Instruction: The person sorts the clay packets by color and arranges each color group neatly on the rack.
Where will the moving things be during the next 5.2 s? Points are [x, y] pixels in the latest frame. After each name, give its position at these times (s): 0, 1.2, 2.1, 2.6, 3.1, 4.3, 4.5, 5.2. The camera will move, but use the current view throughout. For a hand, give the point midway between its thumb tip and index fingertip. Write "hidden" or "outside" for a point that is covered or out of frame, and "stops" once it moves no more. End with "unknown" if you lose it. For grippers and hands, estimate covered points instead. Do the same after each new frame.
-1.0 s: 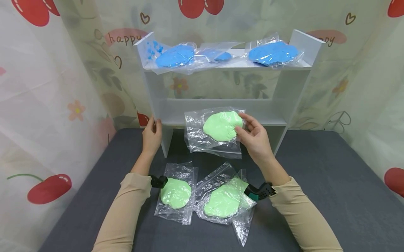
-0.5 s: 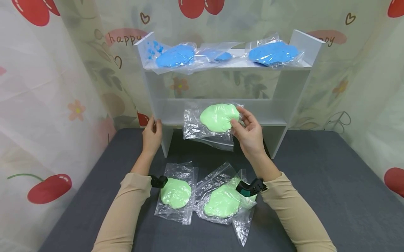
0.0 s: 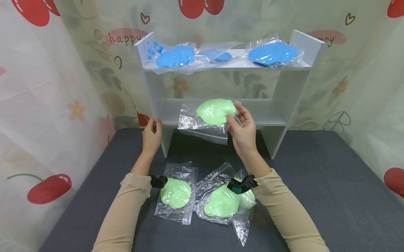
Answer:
green clay packet in rectangular bag: [214, 114] [212, 111] [200, 116] [193, 117] [187, 116] [180, 115] stops
right hand: [230, 110] [222, 111] [207, 118] [199, 122] [193, 124] [183, 126] [184, 127] [187, 136]

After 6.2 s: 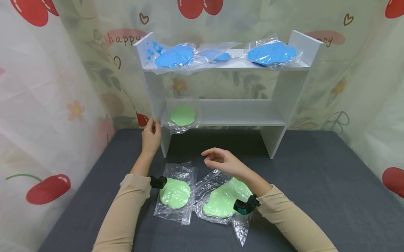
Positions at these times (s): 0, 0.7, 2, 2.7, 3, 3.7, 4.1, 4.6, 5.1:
large green clay packet: [221, 201] [221, 201] [222, 201] [222, 201] [223, 199] [225, 191] [226, 186] [224, 180] [223, 177]
right hand: [204, 158] [220, 168] [223, 185] [222, 187] [226, 188] [230, 179] [231, 175] [232, 170] [232, 168]

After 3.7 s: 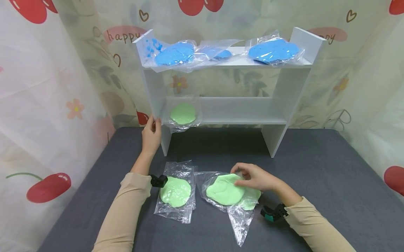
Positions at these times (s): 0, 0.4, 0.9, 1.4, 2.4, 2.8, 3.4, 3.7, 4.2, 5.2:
large green clay packet: [225, 190] [226, 185] [225, 179] [223, 175] [223, 166] [223, 166] [225, 166] [225, 167] [224, 169] [221, 161]
right hand: [231, 178] [231, 174] [232, 169] [232, 167] [235, 162] [235, 162] [237, 162] [237, 163] [236, 164] [233, 158]

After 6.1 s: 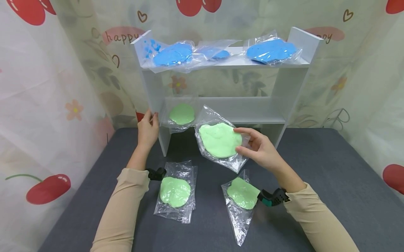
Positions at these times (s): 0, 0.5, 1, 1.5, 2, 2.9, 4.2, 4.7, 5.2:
large green clay packet: [220, 140] [221, 129] [222, 121] [221, 118] [218, 114] [215, 109] [206, 109] stops
right hand: [234, 140] [235, 130] [235, 123] [233, 118] [230, 115] [225, 111] [215, 113] stops

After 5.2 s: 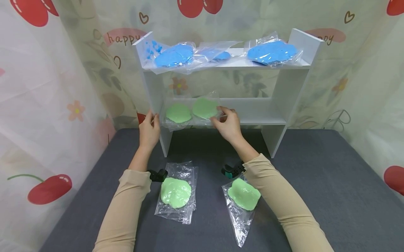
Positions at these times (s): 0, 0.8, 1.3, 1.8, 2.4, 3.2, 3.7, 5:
right hand: [213, 113] [218, 115] [221, 119] [224, 133] [225, 153] [232, 169] [233, 172] [237, 183]

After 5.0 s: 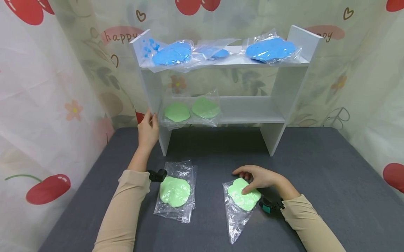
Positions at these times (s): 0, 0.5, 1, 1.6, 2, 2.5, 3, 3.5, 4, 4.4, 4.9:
green clay packet in triangular bag: [243, 195] [243, 195] [242, 195] [241, 193] [237, 185] [235, 178] [234, 171] [232, 166] [229, 165] [226, 164] [226, 161]
right hand: [236, 181] [237, 181] [239, 183] [241, 184] [235, 176] [233, 167] [235, 163] [237, 159] stops

